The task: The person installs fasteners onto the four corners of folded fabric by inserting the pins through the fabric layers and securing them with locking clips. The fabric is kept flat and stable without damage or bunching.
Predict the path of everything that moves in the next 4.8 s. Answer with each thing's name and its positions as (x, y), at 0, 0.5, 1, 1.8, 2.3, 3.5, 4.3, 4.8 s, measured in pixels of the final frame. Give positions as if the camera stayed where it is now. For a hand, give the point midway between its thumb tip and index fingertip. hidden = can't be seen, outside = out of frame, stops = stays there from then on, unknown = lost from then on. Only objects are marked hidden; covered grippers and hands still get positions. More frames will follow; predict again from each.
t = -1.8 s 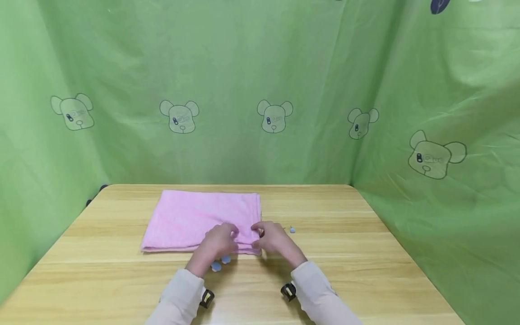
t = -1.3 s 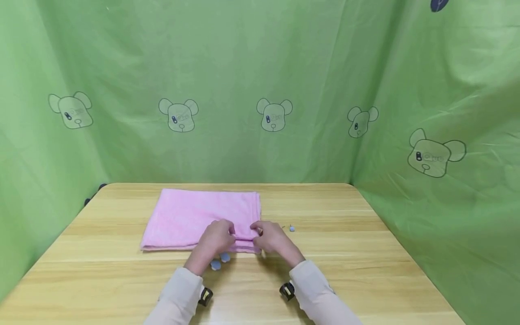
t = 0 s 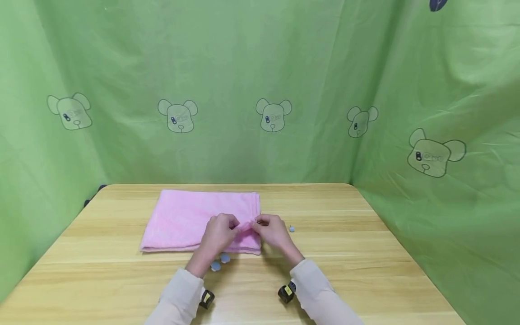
small blue-headed pin: (292, 228) hidden hidden (289, 229) (287, 227) (280, 224) (247, 230) (246, 231)
left hand: (253, 228) (251, 225) (248, 223) (247, 223) (246, 222) (247, 219) (252, 222) (254, 225)
right hand: (264, 223) (277, 216) (300, 219) (307, 230) (303, 225) (289, 225) (261, 230) (260, 232)

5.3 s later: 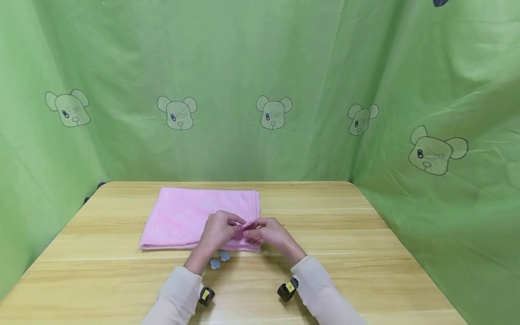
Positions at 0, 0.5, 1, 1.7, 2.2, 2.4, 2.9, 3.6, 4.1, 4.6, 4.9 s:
round blue locking cap: (225, 255) (225, 255) (225, 255) (225, 255) (225, 255) (225, 255) (231, 242) (239, 224) (243, 220) stops
left hand: (256, 225) (256, 228) (256, 230) (253, 232) (245, 250) (242, 253) (240, 252) (256, 224) (260, 217) stops

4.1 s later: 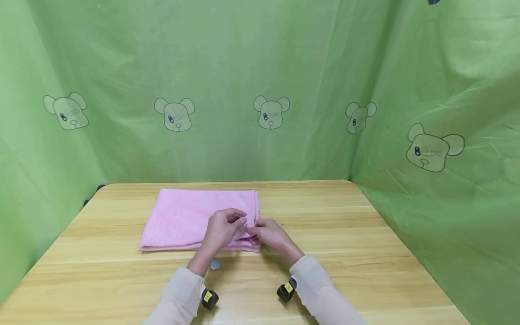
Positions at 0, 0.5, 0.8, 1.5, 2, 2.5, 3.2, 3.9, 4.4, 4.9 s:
round blue locking cap: (242, 220) (243, 219) (243, 220) (245, 222) (247, 224) (246, 226) (247, 229) (247, 227) (244, 221) (231, 207)
left hand: (259, 216) (257, 218) (258, 219) (260, 222) (257, 221) (258, 223) (259, 226) (258, 234) (253, 226) (239, 212)

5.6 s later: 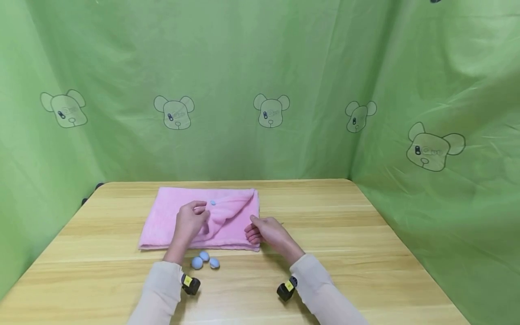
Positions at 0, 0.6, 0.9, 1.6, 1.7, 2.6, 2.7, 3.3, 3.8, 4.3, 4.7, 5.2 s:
left hand: (221, 207) (227, 220) (227, 223) (235, 217) (239, 219) (251, 231) (255, 234) (254, 235) (252, 229) (258, 228) (255, 226) (253, 224)
right hand: (260, 224) (260, 225) (260, 225) (260, 226) (260, 226) (261, 226) (261, 226) (259, 229) (263, 228) (262, 225) (266, 220) (284, 220)

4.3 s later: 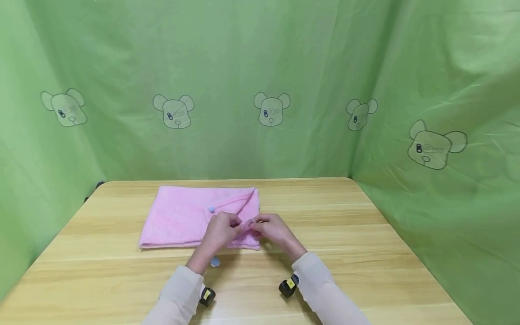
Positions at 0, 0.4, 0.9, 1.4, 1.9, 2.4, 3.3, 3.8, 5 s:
small blue-headed pin: hidden hidden (272, 230) (270, 231) (271, 230) (271, 227) (250, 227) (249, 228) hidden
right hand: (262, 224) (266, 219) (284, 219) (283, 230) (286, 230) (285, 230) (263, 228) stops

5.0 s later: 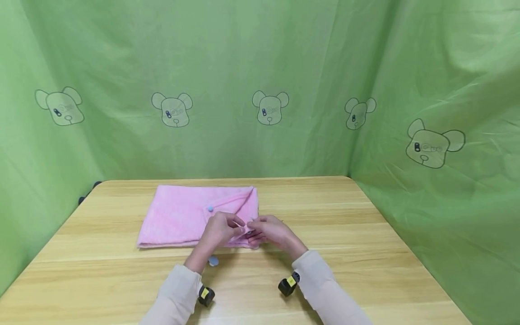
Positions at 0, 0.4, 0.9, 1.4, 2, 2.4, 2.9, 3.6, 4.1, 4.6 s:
round blue locking cap: (214, 261) (214, 261) (214, 261) (214, 261) (215, 261) (216, 258) (219, 244) (241, 218) stops
left hand: (257, 228) (256, 229) (255, 231) (242, 247) (230, 260) (229, 259) (234, 247) (257, 221) stops

